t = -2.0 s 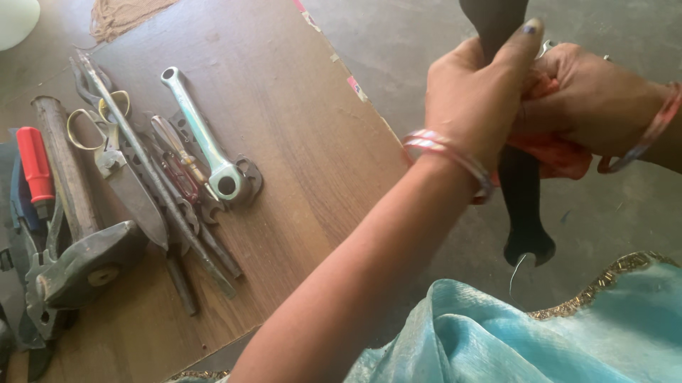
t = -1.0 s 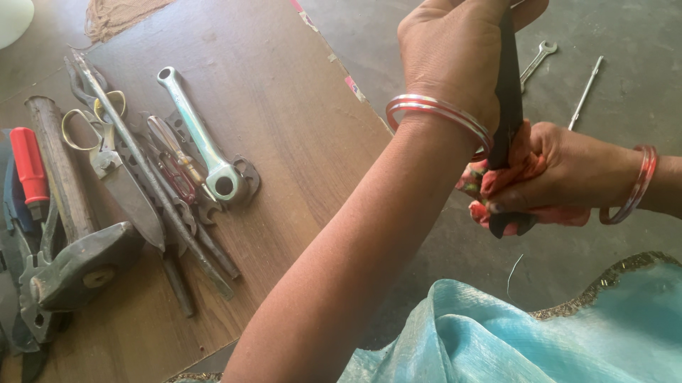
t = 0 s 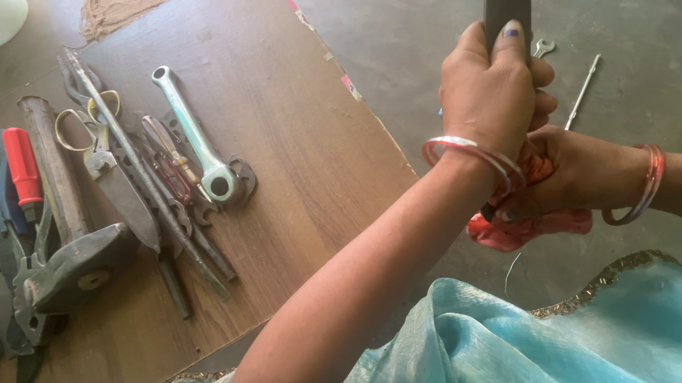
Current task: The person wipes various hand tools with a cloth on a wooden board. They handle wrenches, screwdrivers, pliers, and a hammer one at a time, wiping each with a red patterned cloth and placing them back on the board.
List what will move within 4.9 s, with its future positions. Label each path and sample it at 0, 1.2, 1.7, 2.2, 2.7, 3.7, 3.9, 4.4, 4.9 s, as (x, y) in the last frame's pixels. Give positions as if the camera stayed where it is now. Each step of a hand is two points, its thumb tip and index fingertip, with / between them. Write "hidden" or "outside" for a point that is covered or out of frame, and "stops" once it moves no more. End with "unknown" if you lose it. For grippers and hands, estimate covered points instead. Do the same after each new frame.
large flat black double-ended wrench: (508, 59) (498, 79) (480, 74) (327, 108) (246, 122) (220, 140) (231, 139) stops
red patterned cloth: (526, 204) (533, 140) (517, 122) (489, 92) (489, 92) (489, 92) (489, 92) (489, 128) (472, 133)
left hand: (510, 23)/(525, 42) (500, 56)/(510, 62) (479, 64)/(480, 58) (280, 67)/(301, 79) (196, 43)/(217, 79) (240, 47)/(255, 83) (263, 72)/(255, 100) (583, 240)/(533, 187) (529, 212)/(502, 188)
right hand: (507, 213)/(494, 200) (509, 167)/(529, 144) (500, 123)/(474, 106) (342, 120)/(319, 80) (262, 134)/(251, 113) (239, 130)/(242, 132) (356, 43)/(346, 35) (477, 132)/(508, 104) (458, 120)/(471, 115)

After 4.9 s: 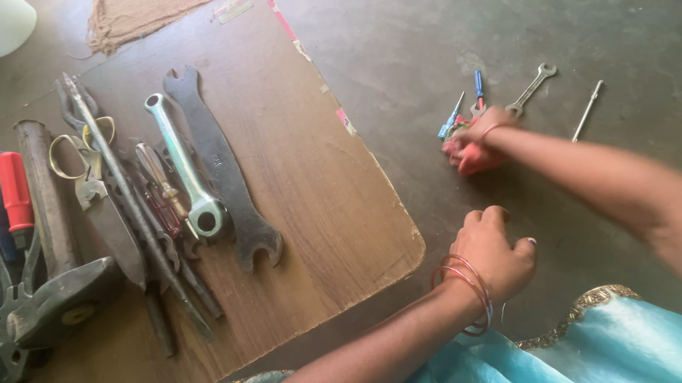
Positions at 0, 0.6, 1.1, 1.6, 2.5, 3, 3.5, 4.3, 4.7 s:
red patterned cloth: (475, 152) (510, 226) (508, 262) (511, 255) (574, 149) (559, 154) (558, 143) (567, 141) (562, 138)
small dark single-ended wrench: (476, 113) (462, 182) (469, 205) (476, 201) (520, 132) (514, 151) (507, 157) (509, 159) (502, 150)
left hand: (529, 244)/(503, 216) (460, 193)/(447, 194) (463, 177)/(468, 175) (474, 167)/(484, 164) (519, 137)/(517, 137) (516, 166)/(513, 161) (509, 165)/(507, 162) (512, 173)/(510, 169) (499, 164)/(487, 140)
right hand: (461, 137)/(475, 132) (488, 212)/(481, 208) (475, 237)/(460, 235) (480, 225)/(467, 221) (557, 112)/(533, 109) (536, 97)/(528, 109) (527, 99)/(522, 110) (525, 109)/(519, 112) (534, 110)/(513, 121)

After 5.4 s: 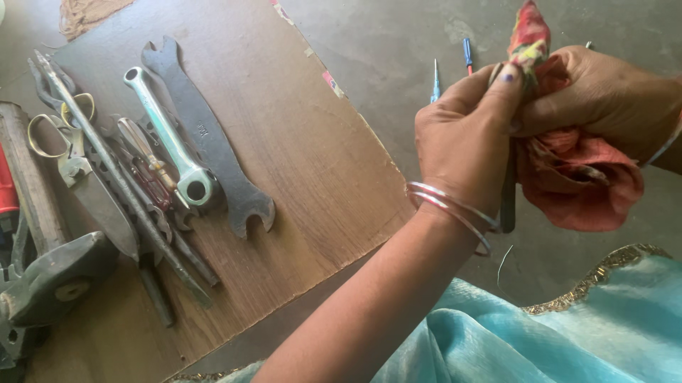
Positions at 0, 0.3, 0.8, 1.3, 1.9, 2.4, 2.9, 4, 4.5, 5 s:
red patterned cloth: (570, 160) (550, 192) (551, 211) (556, 133) (555, 130) (440, 142) (440, 142) (440, 142) (441, 132) (436, 131)
small dark single-ended wrench: (509, 154) (489, 106) (461, 30) (506, 117) (510, 118) (465, 74) (344, 96) (234, 128) stops
translucent light blue screwdriver: (436, 85) (436, 85) (436, 85) (436, 85) (436, 85) (436, 85) (436, 85) (436, 85) (436, 85) (460, 61)
left hand: (509, 67)/(517, 64) (473, 20)/(488, 11) (472, 27)/(491, 33) (511, 123)/(517, 130) (511, 132)/(511, 134) (468, 79)/(468, 76) (342, 72)/(333, 72) (257, 102)/(260, 88) (513, 169)/(503, 166) (506, 147)/(511, 142)
right hand: (516, 124)/(506, 121) (497, 168)/(480, 157) (500, 180)/(492, 171) (522, 73)/(509, 82) (522, 64)/(511, 70) (505, 88)/(496, 56) (343, 127)/(346, 86) (372, 32)/(372, 37) (448, 147)/(444, 116) (445, 131)/(442, 116)

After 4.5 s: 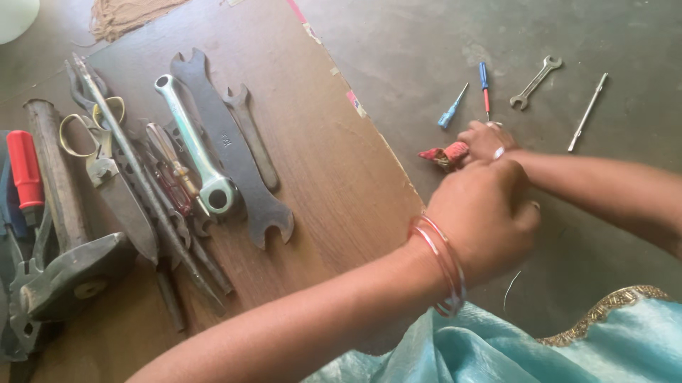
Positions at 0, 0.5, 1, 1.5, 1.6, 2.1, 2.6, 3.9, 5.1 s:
red patterned cloth: (453, 154) (449, 154) (562, 117) (556, 139) (544, 154) (548, 168) (555, 155) (579, 135) (551, 165)
translucent light blue screwdriver: (452, 109) (476, 91) (515, 64) (514, 92) (515, 68) (522, 82) (522, 60) (518, 95) (486, 68)
left hand: (524, 200)/(514, 196) (519, 179)/(523, 173) (533, 59)/(519, 54) (535, 87)/(519, 79) (530, 67)/(521, 57) (528, 36)/(514, 45) (551, 58)/(541, 59) (512, 110)/(505, 113) (514, 71)/(501, 74)
right hand: (457, 168)/(456, 137) (456, 153)/(454, 138) (506, 128)/(520, 93) (511, 154)/(512, 120) (512, 159)/(510, 129) (515, 145)/(509, 134) (537, 123)/(529, 123) (529, 82)/(508, 76) (509, 124)/(502, 136)

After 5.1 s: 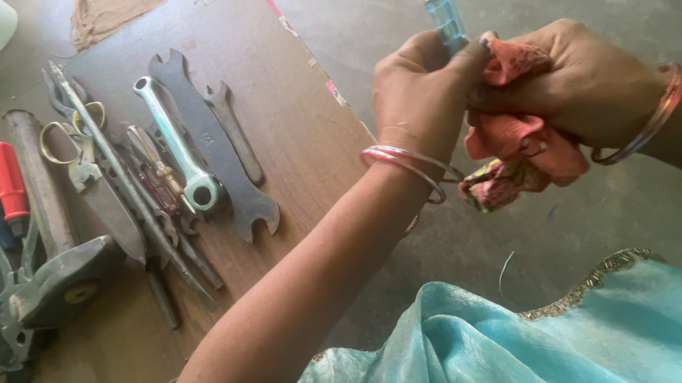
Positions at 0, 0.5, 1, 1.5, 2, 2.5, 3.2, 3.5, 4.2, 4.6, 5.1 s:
red patterned cloth: (518, 130) (512, 142) (437, 185) (349, 132) (434, 54) (565, 137) (507, 179) (497, 183) (531, 96) (526, 102) (521, 86)
translucent light blue screwdriver: (456, 43) (433, 59) (337, 104) (235, 144) (219, 138) (202, 131) stops
thin silver metal rod: hidden hidden hidden hidden hidden (573, 76) (536, 53) (492, 25) hidden hidden (496, 73)
left hand: (483, 42)/(471, 47) (441, 10)/(433, 28) (365, 97)/(312, 58) (235, 117)/(204, 115) (200, 108)/(201, 118) (468, 110)/(473, 113) (542, 85)/(524, 87) (510, 40)/(498, 56) (531, 93)/(508, 99) (521, 104)/(494, 98) (478, 101)/(471, 93)
right hand: (483, 98)/(477, 111) (483, 121)/(460, 106) (391, 159)/(412, 177) (273, 175)/(281, 174) (429, 50)/(433, 64) (546, 118)/(548, 129) (498, 138)/(499, 144) (493, 135)/(485, 128) (513, 75)/(506, 54) (501, 72)/(497, 63) (509, 76)/(512, 50)

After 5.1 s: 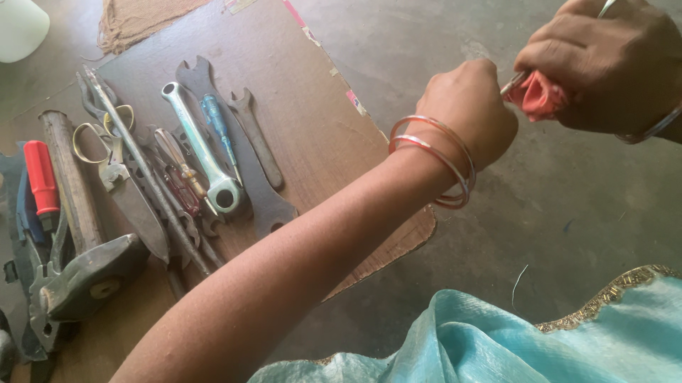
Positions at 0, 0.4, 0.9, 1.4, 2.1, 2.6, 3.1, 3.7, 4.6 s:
red patterned cloth: (538, 96) (556, 100) (552, 124) (549, 135) (550, 135) (548, 135) (543, 145) (541, 85) (555, 70)
thin silver metal rod: (514, 83) (514, 31) (515, 25) (510, 57) (504, 99) (507, 26) (500, 73) (499, 45) (518, 62)
left hand: (494, 109)/(487, 102) (508, 50)/(497, 46) (539, 27)/(512, 31) (497, 24)/(497, 27) (516, 31)/(505, 36) (536, 9)/(519, 20) outside/(485, 3) (504, 68)/(495, 80) (494, 88)/(492, 100)
right hand: (526, 85)/(530, 60) (534, 53)/(522, 50) (524, 73)/(517, 71) (515, 105)/(501, 106) (515, 109)/(501, 110) (513, 102)/(496, 104) (506, 119)/(504, 121) (501, 95)/(500, 49) (523, 58)/(517, 45)

